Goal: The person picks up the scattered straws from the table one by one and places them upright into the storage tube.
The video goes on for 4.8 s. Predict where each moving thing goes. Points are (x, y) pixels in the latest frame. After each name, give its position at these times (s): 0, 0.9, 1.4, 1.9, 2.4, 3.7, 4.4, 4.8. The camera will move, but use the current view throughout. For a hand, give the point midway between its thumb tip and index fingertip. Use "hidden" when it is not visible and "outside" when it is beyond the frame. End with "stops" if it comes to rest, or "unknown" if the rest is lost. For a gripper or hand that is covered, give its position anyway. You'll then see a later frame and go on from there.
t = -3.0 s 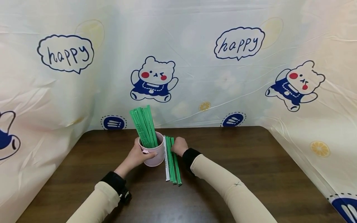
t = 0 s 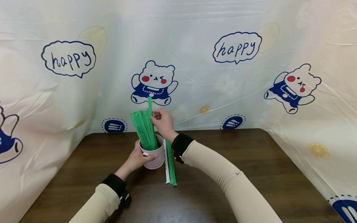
green wrapped straw: (172, 164) (172, 164) (172, 164) (178, 162) (187, 155) (179, 98) (149, 120) (151, 127)
right hand: (146, 114) (158, 129) (166, 149) (170, 151) (179, 142) (175, 87) (146, 113) (144, 126)

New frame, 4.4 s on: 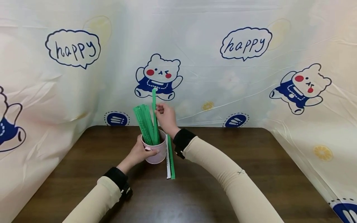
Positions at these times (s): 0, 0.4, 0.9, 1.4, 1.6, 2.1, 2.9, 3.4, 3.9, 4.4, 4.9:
green wrapped straw: (155, 116) (156, 123) (162, 125) stops
green wrapped straw: (171, 157) (171, 157) (171, 157) (173, 157) (174, 156) (182, 151) (196, 112) (178, 94) (151, 114) (152, 125) hidden
right hand: (150, 108) (147, 121) (165, 130) (168, 148) (168, 148) (174, 143) (190, 105) (172, 89) (146, 111) (151, 119) (165, 135)

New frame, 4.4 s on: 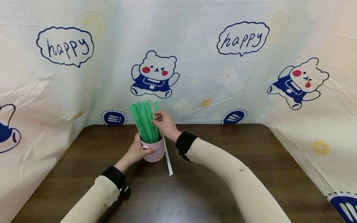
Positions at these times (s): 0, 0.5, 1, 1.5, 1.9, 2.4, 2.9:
white wrapped straw: (167, 155) (167, 155) (169, 154) (180, 152) (191, 136) (194, 107) (164, 101)
right hand: (148, 118) (162, 134) (162, 147) (171, 145) (183, 127) (189, 99) (158, 95)

